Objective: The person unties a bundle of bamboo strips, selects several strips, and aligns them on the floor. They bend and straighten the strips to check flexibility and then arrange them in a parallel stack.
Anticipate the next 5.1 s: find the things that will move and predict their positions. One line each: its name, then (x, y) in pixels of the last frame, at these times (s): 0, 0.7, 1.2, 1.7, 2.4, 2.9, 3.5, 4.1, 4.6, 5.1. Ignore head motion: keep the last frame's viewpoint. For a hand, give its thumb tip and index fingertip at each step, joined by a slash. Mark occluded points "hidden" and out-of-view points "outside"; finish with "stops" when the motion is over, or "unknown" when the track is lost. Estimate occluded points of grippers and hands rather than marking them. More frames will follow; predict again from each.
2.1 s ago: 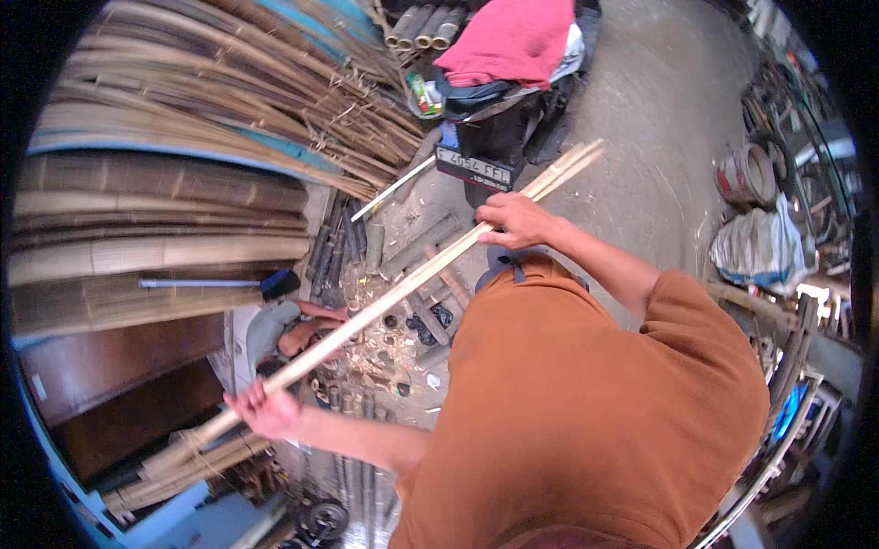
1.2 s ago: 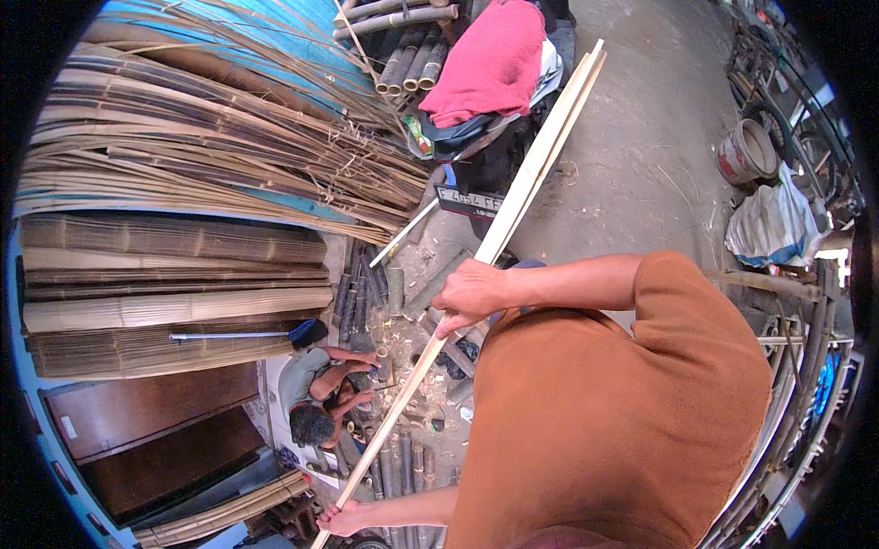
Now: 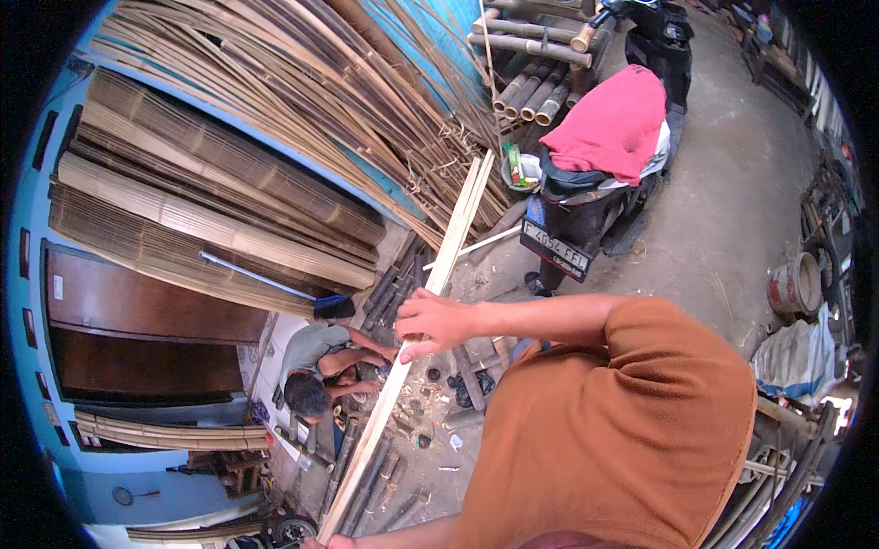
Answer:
tied bundle of thin bamboo strips: (411, 346) (393, 273) (411, 214) hidden hidden hidden (355, 211) (368, 521) outside outside
few long loose bamboo strips: (490, 69) (490, 69) (490, 69) (489, 27) outside outside outside (381, 63) (326, 278) (307, 501)
left hand: outside (208, 299)/(209, 293) (206, 180)/(207, 182) (203, 192)/(205, 195) (201, 221)/(204, 222) (206, 255)/(208, 258) (198, 270)/(202, 275) outside outside unknown
right hand: (410, 362)/(415, 338) (454, 147)/(461, 152) (489, 71)/(493, 74) (483, 62)/(496, 57) (465, 31)/(465, 28) outside outside unknown

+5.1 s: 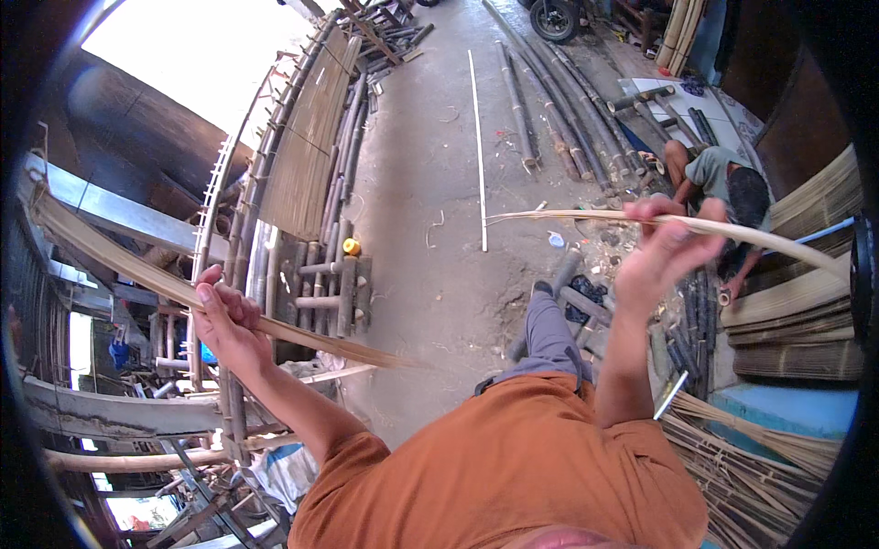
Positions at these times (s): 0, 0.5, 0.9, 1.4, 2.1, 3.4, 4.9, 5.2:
tied bundle of thin bamboo strips: (220, 310) (287, 150) (340, 135) (335, 124) (296, 75) (351, 23) (358, 24) (349, 41)
few long loose bamboo strips: (680, 222) (531, 17) outside (460, 21) (456, 55) (458, 62) (459, 60) (467, 69)
left hand: (202, 288)/(214, 270) (323, 135)/(330, 139) (357, 120)/(360, 126) (341, 114)/(350, 119) (311, 52)/(316, 56) outside outside (271, 9)/(280, 4)
right hand: (684, 228)/(711, 200) (505, 65)/(517, 50) (497, 28)/(504, 21) (486, 61)/(491, 64) (467, 81)/(475, 81) (461, 82)/(466, 83) (465, 76)/(470, 78) (472, 84)/(477, 87)

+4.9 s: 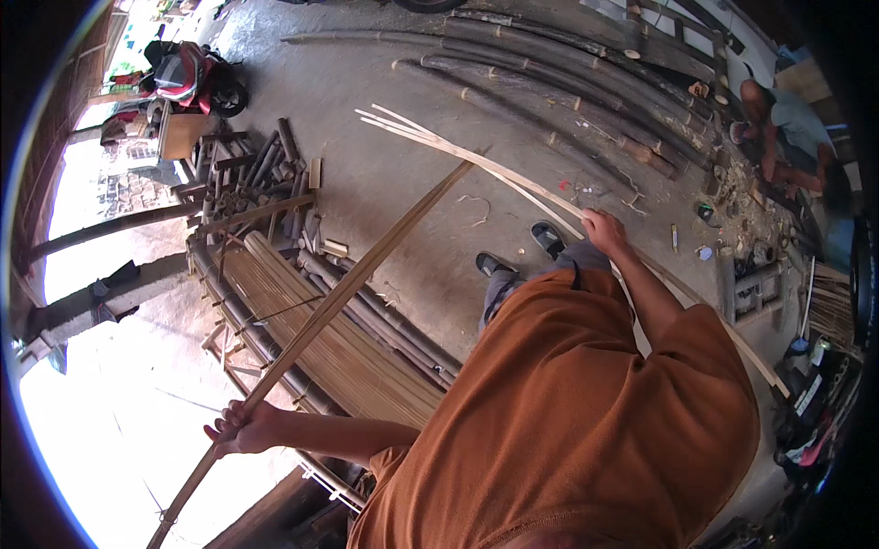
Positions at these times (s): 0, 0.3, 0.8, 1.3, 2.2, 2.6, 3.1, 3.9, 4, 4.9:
tied bundle of thin bamboo strips: (323, 318) (339, 338) (367, 332) (360, 257) (467, 182) (495, 166) (498, 192) stops
few long loose bamboo strips: (574, 211) (576, 204) (587, 211) (578, 206) (625, 257) (625, 261) (568, 254) (522, 232) (497, 229) (365, 181)
left hand: (219, 460)/(207, 424) (222, 501)/(207, 475) (181, 477)/(171, 452) (165, 293)/(169, 268) (289, 144)/(299, 143) (333, 121)/(343, 122) (419, 146)/(450, 138) (326, 123)/(342, 125) (305, 127)/(321, 133) (272, 137)/(285, 117)
right hand: (587, 220)/(588, 212) (583, 212)/(585, 206) (589, 211)/(592, 213) (592, 213)/(593, 208) (563, 219)/(580, 215) (572, 228)/(592, 223) (509, 233)/(525, 222) (571, 287)/(583, 273) (558, 284)/(563, 272) (534, 265)/(530, 277)

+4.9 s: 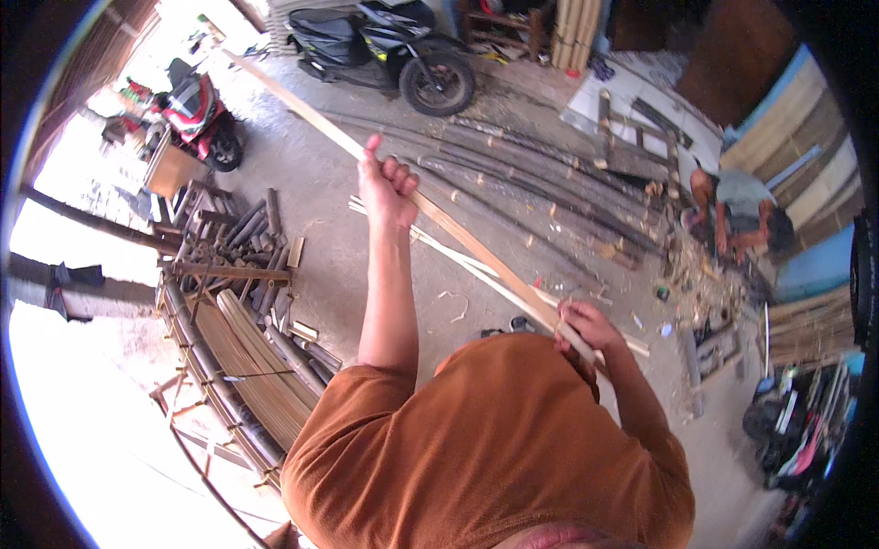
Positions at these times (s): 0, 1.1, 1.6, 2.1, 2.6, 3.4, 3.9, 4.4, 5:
few long loose bamboo strips: (439, 217) (449, 239) (479, 258) (518, 282) (481, 288) (506, 340) (503, 400) (499, 448) (484, 432)
left hand: (366, 151)/(380, 140) (384, 172)/(401, 170) (369, 175)/(378, 174) (330, 173)/(334, 172) (300, 187)/(308, 180) (364, 198)/(373, 197) (402, 237)/(406, 238) (422, 256)/(422, 257) (364, 246)/(362, 242)
right hand: (563, 311)/(558, 323) (588, 322)/(589, 322) (642, 333)/(645, 311) (663, 372)/(667, 371) (628, 370)/(633, 371) (612, 433)/(621, 443) (573, 483)/(576, 488) (544, 513)/(542, 511) (541, 504)/(540, 501)

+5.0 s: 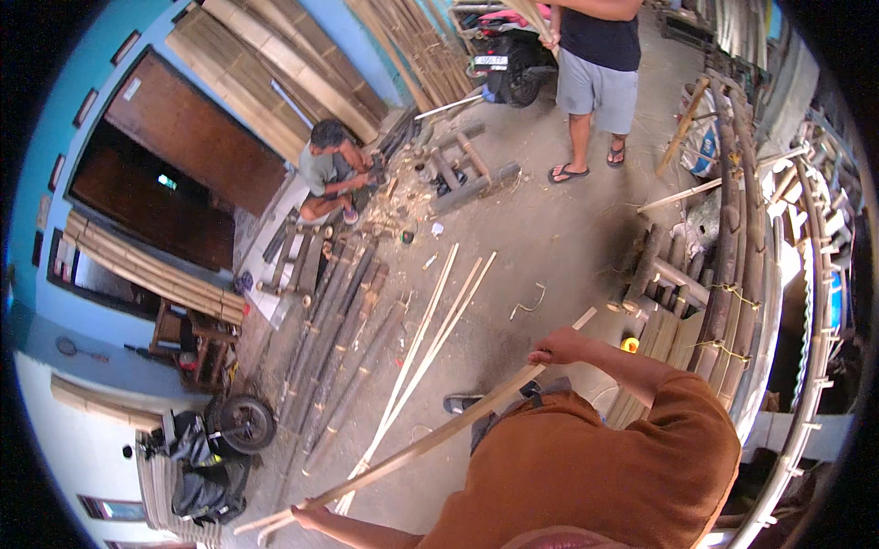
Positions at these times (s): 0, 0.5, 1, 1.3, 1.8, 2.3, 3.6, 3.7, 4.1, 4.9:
few long loose bamboo strips: (439, 435) (385, 455) (431, 427) (420, 427) (442, 438) (446, 415) (352, 355) (337, 353) (315, 347) (285, 380)
left hand: (288, 504)/(297, 506) (302, 509)/(302, 503) (485, 489)/(489, 489) (484, 511)/(487, 509) (463, 500)/(467, 496) (446, 506)/(451, 504) (320, 426)/(327, 422) (314, 425)/(321, 420) (318, 419)/(319, 420) (304, 416)/(307, 429)
right hand: (533, 359)/(539, 357) (523, 361)/(528, 359) (513, 363)/(522, 354) (512, 356)/(522, 348) (518, 356)/(527, 346) (520, 336)/(532, 326) (415, 285)/(434, 274) (406, 279)/(417, 266) (392, 231)/(397, 220) (435, 434)/(444, 434)

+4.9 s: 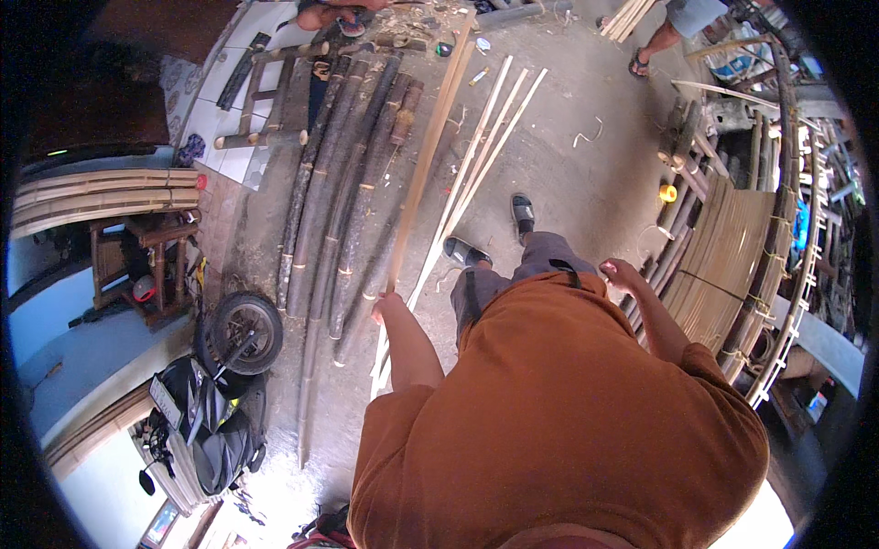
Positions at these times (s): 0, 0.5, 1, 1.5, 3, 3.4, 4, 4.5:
few long loose bamboo strips: (404, 240) (442, 217) (536, 141) stops
thick bundle of pale bamboo strips: (628, 18) (628, 18) (628, 18) (628, 18) hidden hidden (494, 86) (559, 364)
left hand: (382, 292)/(388, 308) (408, 242)/(435, 247) (376, 279)/(386, 276) (463, 196)/(472, 201) (648, 211)/(651, 211) (624, 187)/(615, 188) (707, 119)/(691, 116) (673, 353)/(664, 355)
right hand: (602, 268)/(602, 267) (608, 233)/(609, 230) (735, 48)/(740, 47) unknown

